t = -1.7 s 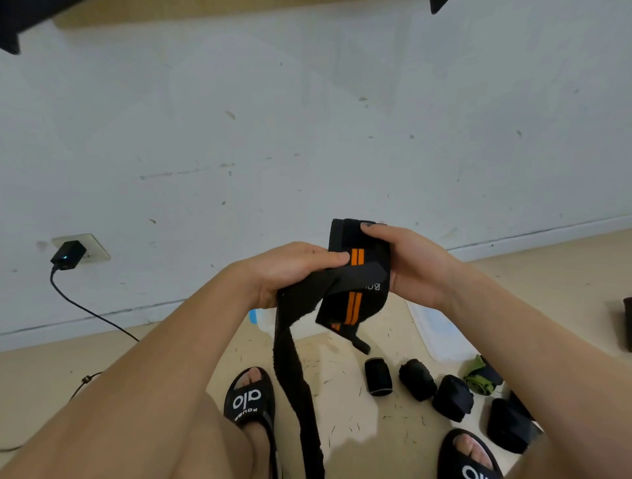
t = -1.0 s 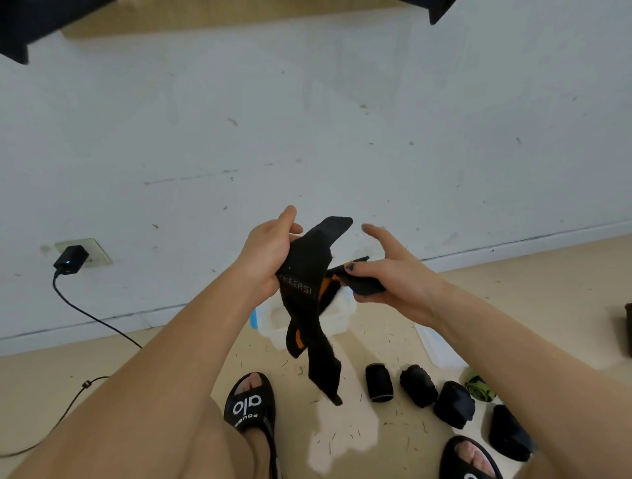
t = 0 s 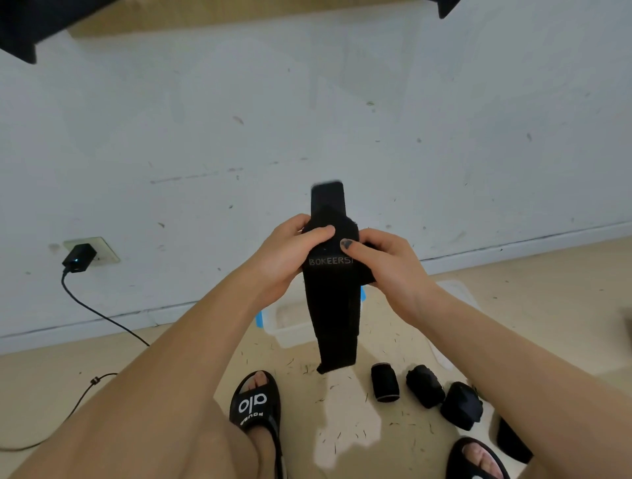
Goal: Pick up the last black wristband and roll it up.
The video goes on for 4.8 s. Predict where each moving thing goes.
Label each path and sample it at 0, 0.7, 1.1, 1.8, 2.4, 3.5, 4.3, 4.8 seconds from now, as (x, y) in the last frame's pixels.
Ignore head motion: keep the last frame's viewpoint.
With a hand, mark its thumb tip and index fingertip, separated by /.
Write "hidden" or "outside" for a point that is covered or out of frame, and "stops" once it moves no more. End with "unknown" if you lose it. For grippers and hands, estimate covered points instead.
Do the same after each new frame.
black wristband bundle with orange stripes: (333, 281) (333, 282) (342, 290) (331, 280) (352, 277) (347, 275) (341, 289) (340, 289)
left hand: (330, 227)/(333, 232) (325, 234)/(334, 256) (350, 256)/(358, 264) (334, 219)/(332, 246) (306, 226)/(311, 207) (309, 227)/(309, 211) (306, 209)/(320, 209) (309, 212)/(320, 205)
right hand: (343, 242)/(342, 256) (359, 271)/(354, 239) (363, 262)/(357, 257) (344, 238)/(355, 246) (369, 228)/(357, 235) (364, 225)/(357, 230) (344, 253)/(332, 254) (344, 254)/(331, 254)

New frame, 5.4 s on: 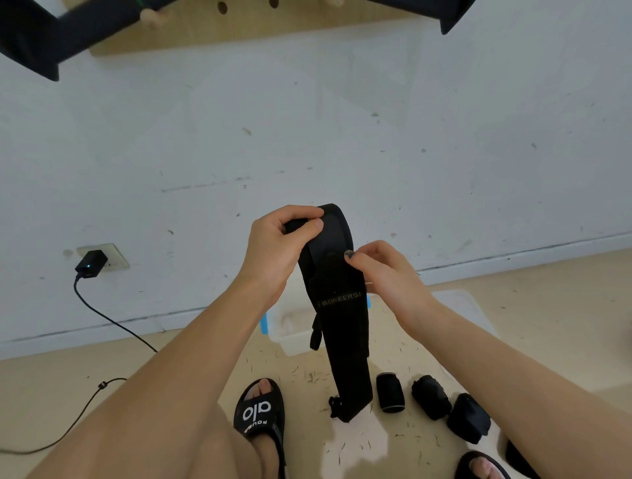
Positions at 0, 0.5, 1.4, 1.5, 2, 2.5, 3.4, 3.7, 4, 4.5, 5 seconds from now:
black wristband bundle with orange stripes: (339, 296) (349, 301) (368, 287) (366, 291) (361, 299) (350, 288) (353, 298) (348, 303) (349, 310) (369, 300) (351, 298)
left hand: (318, 222)/(322, 211) (330, 215)/(334, 204) (362, 226)/(362, 235) (353, 222)/(357, 238) (345, 208)/(353, 226) (338, 211)/(350, 221) (345, 242)/(354, 253) (351, 252)/(358, 248) (359, 258)/(348, 258) (347, 277)/(351, 239) (342, 246)/(347, 246)
right hand: (348, 252)/(349, 257) (354, 231)/(341, 249) (385, 217)/(370, 226) (381, 217)/(365, 228) (378, 216)/(358, 239) (368, 229)/(357, 254) (364, 257)/(360, 258) (364, 252)/(347, 254) (358, 266)/(351, 261) (370, 242)/(369, 229) (360, 254)/(354, 241)

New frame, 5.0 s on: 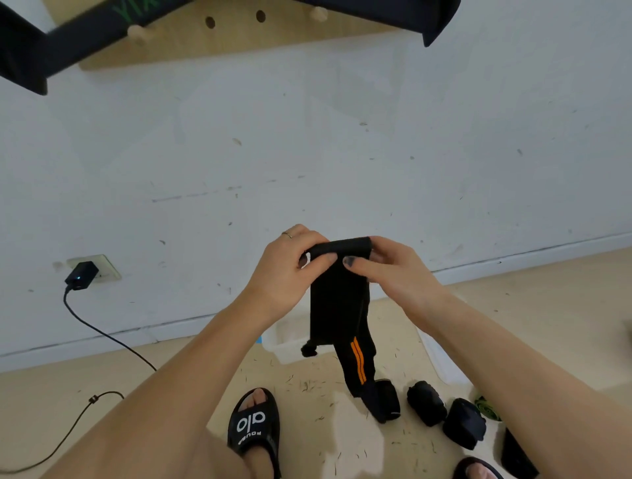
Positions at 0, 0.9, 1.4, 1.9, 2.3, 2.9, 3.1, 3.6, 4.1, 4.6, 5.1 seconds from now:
black wristband bundle with orange stripes: (341, 306) (352, 317) (348, 317) (348, 309) (347, 320) (348, 319) (351, 319) (344, 309) (350, 318) stops
left hand: (331, 254)/(336, 254) (299, 244)/(319, 234) (323, 230)/(330, 232) (327, 235)/(342, 231) (326, 231)/(338, 223) (334, 240)/(337, 233) (327, 236)/(344, 239) (331, 243)/(340, 238) (328, 249)/(340, 239) (322, 242)/(336, 237) (328, 242)/(341, 240)
right hand: (349, 262)/(342, 250) (366, 226)/(350, 237) (360, 230)/(340, 235) (360, 231)/(345, 237) (360, 232)/(344, 236) (346, 232)/(348, 235) (349, 234)/(352, 235) (354, 219)/(345, 233) (348, 244)/(348, 236) (348, 235)/(346, 241) (351, 235)/(347, 242)

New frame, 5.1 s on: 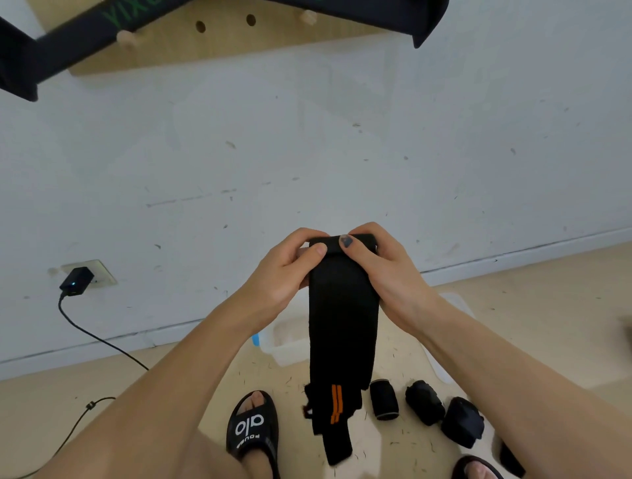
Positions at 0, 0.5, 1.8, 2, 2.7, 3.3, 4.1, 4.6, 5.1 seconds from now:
black wristband bundle with orange stripes: (343, 321) (337, 300) (341, 302) (336, 301) (337, 302) (338, 297) (334, 302) (337, 301) (334, 291)
left hand: (321, 244)/(334, 242) (314, 252)/(325, 237) (321, 231)/(331, 234) (326, 242)/(334, 234) (325, 246)/(330, 232) (326, 237)/(334, 232) (322, 227)/(329, 227) (325, 238)/(328, 221) (324, 236)/(327, 232)
right hand: (344, 237)/(340, 244) (337, 236)/(331, 234) (337, 241)/(339, 238) (341, 229)/(337, 237) (340, 232)/(334, 240) (341, 233)/(342, 239) (338, 236)/(336, 227) stops

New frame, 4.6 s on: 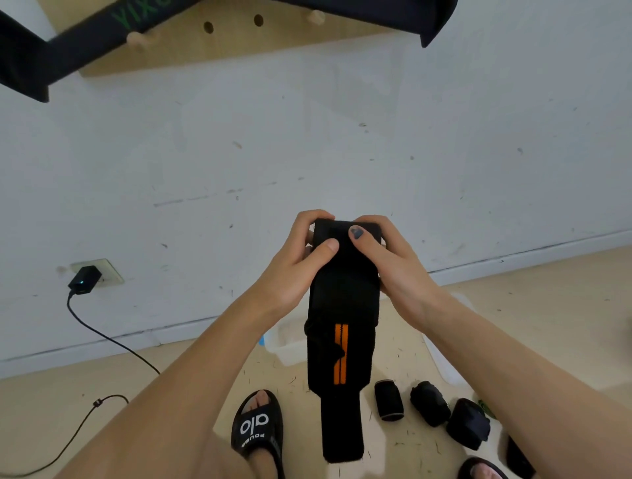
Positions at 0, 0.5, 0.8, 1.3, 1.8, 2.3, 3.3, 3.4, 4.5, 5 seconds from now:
black wristband bundle with orange stripes: (344, 301) (340, 291) (338, 277) (332, 278) (332, 276) (329, 274) (349, 279) (349, 281) (331, 262) (340, 267)
left hand: (332, 237)/(335, 220) (331, 235)/(334, 232) (325, 253)/(331, 228) (327, 246)/(329, 233) (328, 239)/(330, 221) (324, 231)/(322, 225) (363, 295)/(354, 238) (361, 295)/(353, 239) (334, 257)/(327, 215) (347, 262)/(336, 220)
right hand: (354, 226)/(348, 226) (346, 238)/(344, 225) (345, 239)/(344, 234) (342, 237)/(334, 233) (341, 243)/(338, 231) (336, 251)/(333, 237) (367, 219)/(348, 248) (357, 223)/(343, 249) (348, 262)/(326, 255) (343, 235)/(333, 246)

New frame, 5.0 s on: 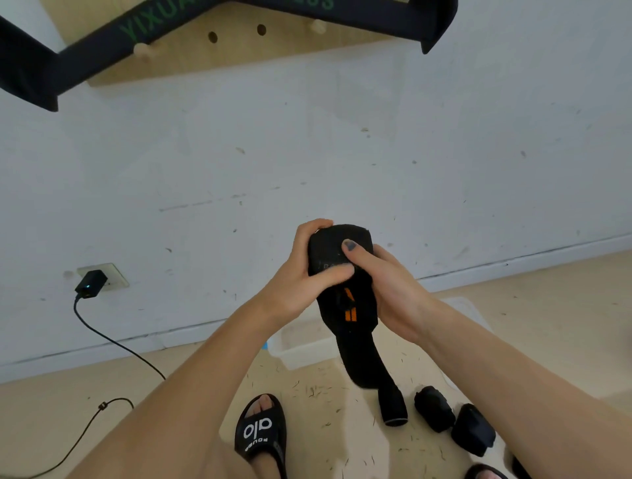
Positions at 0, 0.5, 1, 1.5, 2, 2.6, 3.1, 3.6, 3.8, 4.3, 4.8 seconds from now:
black wristband bundle with orange stripes: (342, 272) (342, 267) (339, 264) (327, 251) (329, 258) (346, 283) (351, 285) (373, 302) (392, 315) (426, 353) (398, 336)
left hand: (349, 266)/(338, 225) (345, 268)/(335, 231) (326, 241)/(329, 234) (324, 249)/(315, 231) (328, 255)/(321, 256) (339, 270)/(343, 275) (351, 257)/(352, 272) (380, 269)/(375, 278) (399, 288)/(397, 291) (440, 317)/(440, 334) (414, 344)/(392, 320)
right hand: (345, 240)/(335, 251) (350, 231)/(336, 243) (335, 256)/(339, 238) (349, 266)/(358, 225) (356, 285)/(338, 260) (361, 245)/(351, 254) (365, 250)/(351, 247) (396, 267)/(390, 245) (419, 279)/(405, 264) (432, 311)/(434, 303) (409, 287)/(410, 304)

